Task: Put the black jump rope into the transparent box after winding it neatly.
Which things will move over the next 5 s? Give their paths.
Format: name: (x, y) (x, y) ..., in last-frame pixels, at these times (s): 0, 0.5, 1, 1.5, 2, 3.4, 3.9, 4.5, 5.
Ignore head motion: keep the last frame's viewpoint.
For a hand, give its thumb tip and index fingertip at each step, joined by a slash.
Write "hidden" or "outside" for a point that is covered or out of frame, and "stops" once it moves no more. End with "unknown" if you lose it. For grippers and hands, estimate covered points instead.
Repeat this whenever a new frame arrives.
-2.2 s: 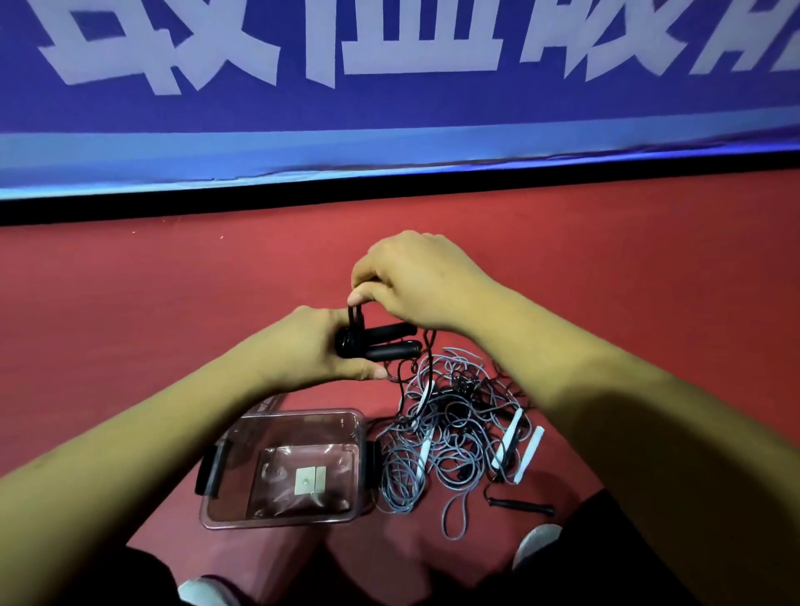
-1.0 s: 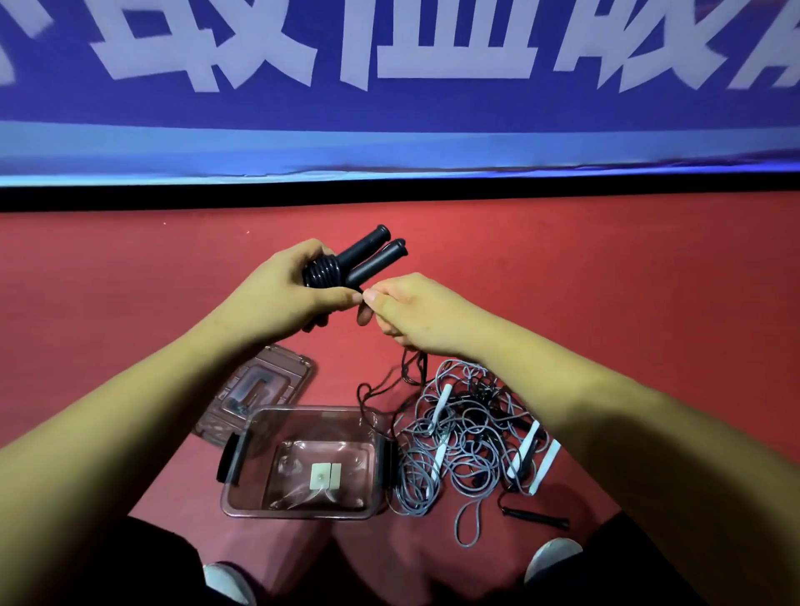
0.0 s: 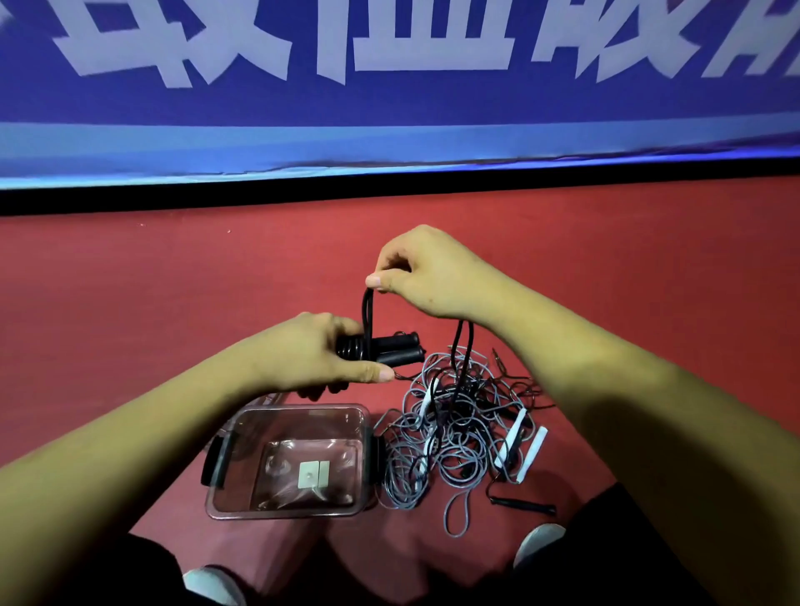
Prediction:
black jump rope: (359, 349) (367, 323) (303, 255) (317, 287) (366, 352) (259, 244) (322, 305) (343, 342) (367, 341)
left hand: (391, 376)/(372, 365) (395, 343)/(402, 280) (334, 266)/(327, 253) (329, 309)/(315, 279) (393, 374)/(349, 361) (284, 251)/(275, 244) (335, 311)/(333, 320) (338, 361)/(343, 351) (392, 363)/(369, 353)
right hand: (365, 277)/(381, 290) (381, 289)/(397, 302) (347, 285)/(353, 298) (346, 327)/(373, 334) (376, 317)/(381, 313) (331, 319)/(348, 338) (370, 264)/(379, 283) (357, 269)/(378, 287) (384, 258)/(395, 278)

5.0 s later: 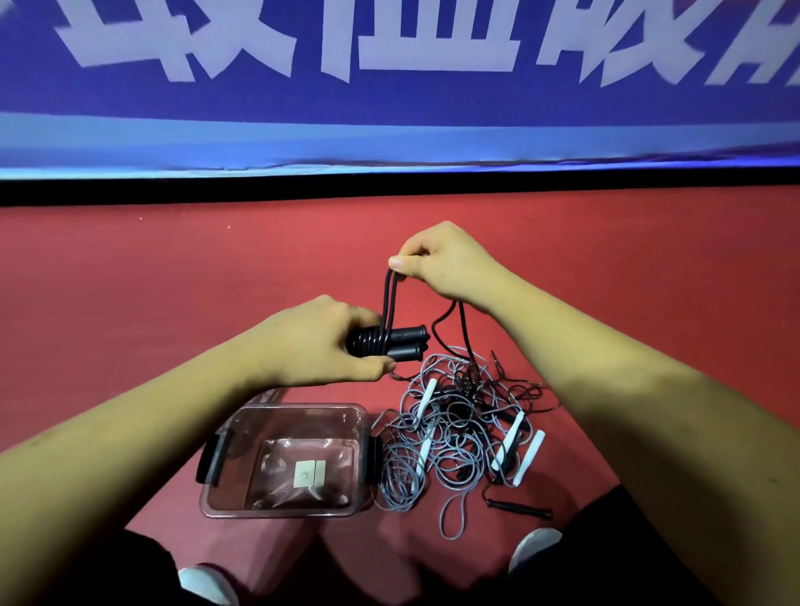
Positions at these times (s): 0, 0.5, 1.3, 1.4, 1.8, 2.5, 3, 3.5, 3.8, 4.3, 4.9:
black jump rope: (368, 341) (340, 288) (350, 331) (358, 333) (367, 328) (303, 297) (347, 319) (363, 332) (371, 331) (310, 276) (343, 326)
left hand: (392, 364)/(369, 353) (370, 300)/(363, 286) (359, 349)/(372, 318) (386, 357)/(385, 318) (399, 346)/(380, 312) (340, 280)/(334, 276) (367, 336)/(369, 325) (399, 351)/(379, 346) (402, 347)/(407, 305) (345, 273)/(331, 249) (349, 358)/(363, 327)
right hand: (386, 258)/(397, 278) (369, 314)/(375, 334) (364, 298)/(379, 304) (370, 296)/(386, 306) (376, 295)/(392, 307) (366, 308)/(377, 307) (367, 294)/(379, 296) (370, 292)/(386, 293) (378, 291)/(393, 300) (362, 285)/(366, 300) (372, 306)/(386, 311)

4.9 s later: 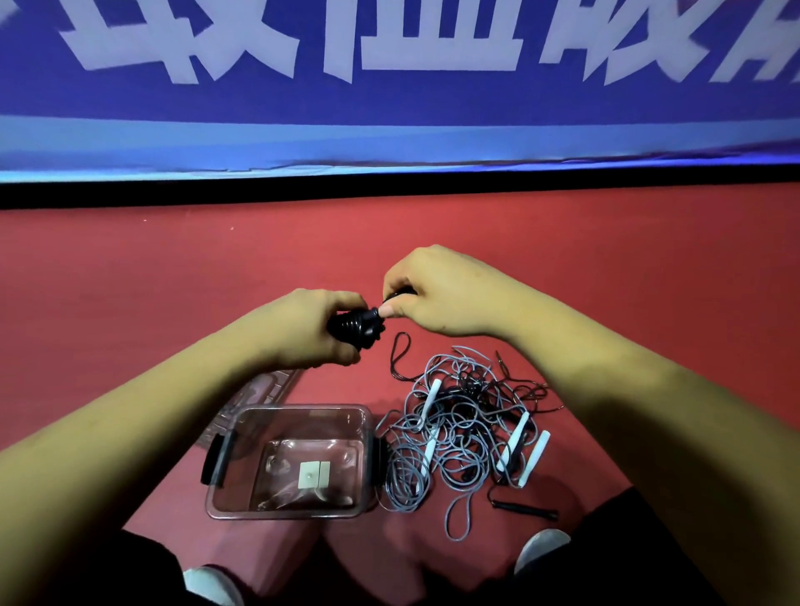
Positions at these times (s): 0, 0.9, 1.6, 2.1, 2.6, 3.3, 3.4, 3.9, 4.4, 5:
black jump rope: (349, 327) (346, 308) (333, 314) (347, 325) (367, 319) (363, 335) (368, 332) (373, 355) (366, 367) (381, 346)
left hand: (355, 359)/(368, 328) (390, 275)/(372, 243) (348, 261)/(364, 283) (380, 342)/(373, 329) (401, 322)/(377, 321) (403, 358)/(373, 351) (422, 357)/(383, 348) (441, 340)/(397, 365) (441, 332)/(395, 377) (425, 345)/(406, 352)
right hand: (378, 307)/(392, 312) (370, 252)/(391, 255) (384, 300)/(388, 296) (376, 280)/(381, 293) (389, 257)/(404, 283) (376, 294)/(386, 297) (367, 286)/(385, 290) (348, 279)/(385, 298) (350, 306)/(373, 306) (363, 278)/(392, 294)

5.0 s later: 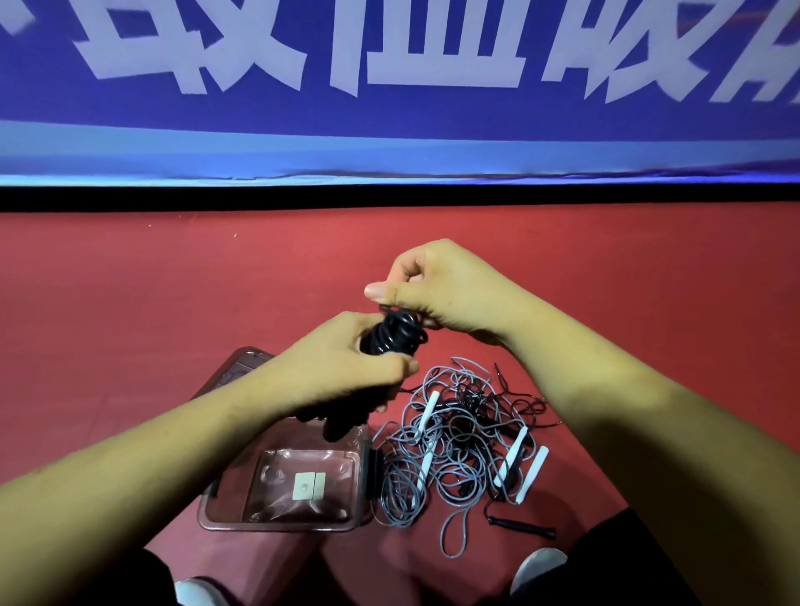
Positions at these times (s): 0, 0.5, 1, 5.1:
black jump rope: (378, 359) (358, 339) (343, 320) (337, 345)
left hand: (421, 359)/(402, 366) (402, 318)/(377, 305) (357, 267)/(372, 236) (361, 262)/(382, 309)
right hand: (361, 291)/(390, 307) (381, 264)/(403, 290) (387, 246)/(391, 258) (383, 238)/(386, 232)

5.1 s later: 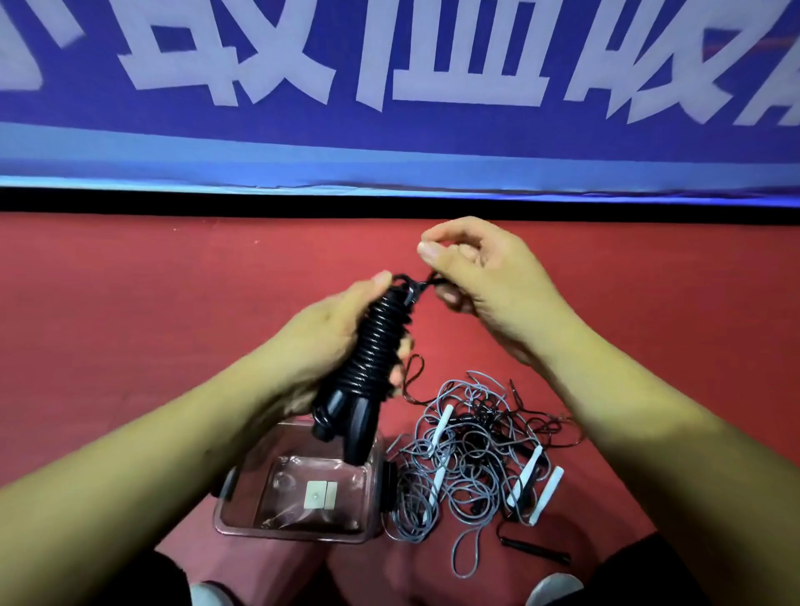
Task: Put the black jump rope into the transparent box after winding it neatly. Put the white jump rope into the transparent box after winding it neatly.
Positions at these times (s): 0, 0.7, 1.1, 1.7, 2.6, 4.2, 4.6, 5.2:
black jump rope: (371, 356) (372, 330) (383, 340) (394, 361) (390, 354) (348, 298) (307, 414) (302, 478)
left hand: (399, 277)/(417, 322) (370, 235)/(406, 266) (401, 250)/(419, 252) (413, 292)/(421, 281) (411, 285)/(419, 282) (316, 304)/(307, 297) (287, 432)/(288, 408) (279, 444)/(288, 442)
right hand: (420, 253)/(422, 247) (441, 248)/(412, 233) (424, 275)/(417, 256) (434, 303)/(432, 303) (430, 291)/(421, 278) (415, 288)/(413, 291) (346, 414)/(342, 411) (347, 443)/(344, 446)

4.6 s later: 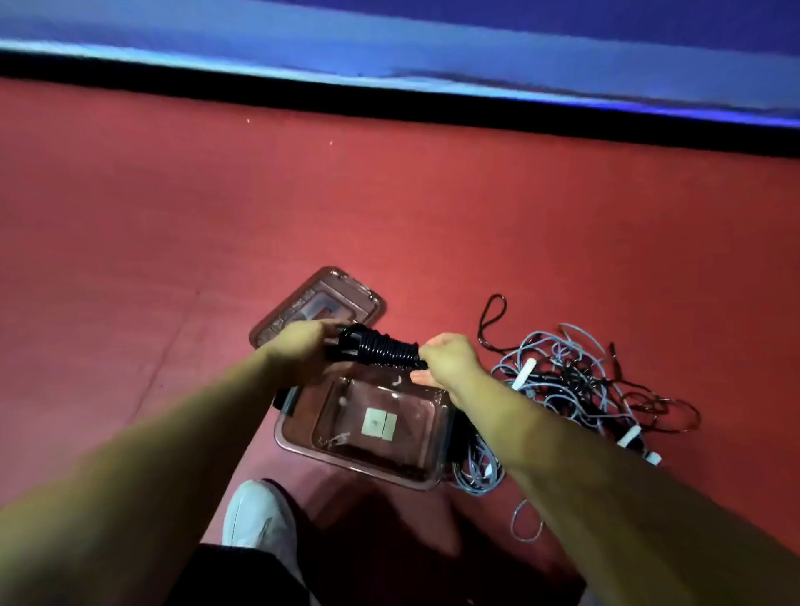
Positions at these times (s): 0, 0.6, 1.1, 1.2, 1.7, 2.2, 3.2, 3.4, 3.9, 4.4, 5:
black jump rope: (378, 349) (362, 410) stops
white jump rope with gray cord: (516, 386) (516, 386) (516, 386) (516, 386) (540, 365) (595, 285) (462, 221) (402, 163) (456, 180) (316, 146) (318, 163)
left hand: (355, 366)/(357, 338) (342, 372)/(352, 371) (522, 381)/(518, 383) (510, 398)/(497, 381) (542, 343)/(529, 361) (506, 169)/(490, 178) (496, 169)/(498, 192) (394, 103)/(406, 109) (495, 193)/(503, 188) (336, 144)/(343, 143) (327, 140)/(330, 144)
right hand: (422, 356)/(418, 353) (415, 385)/(411, 387) (561, 402)/(553, 386) (555, 410)/(538, 381) (545, 374)/(533, 348) (573, 281)/(588, 277) (487, 260)/(468, 243) (522, 290)/(523, 314) (506, 236)/(491, 272) (587, 274)/(587, 302) (581, 288)/(574, 308)

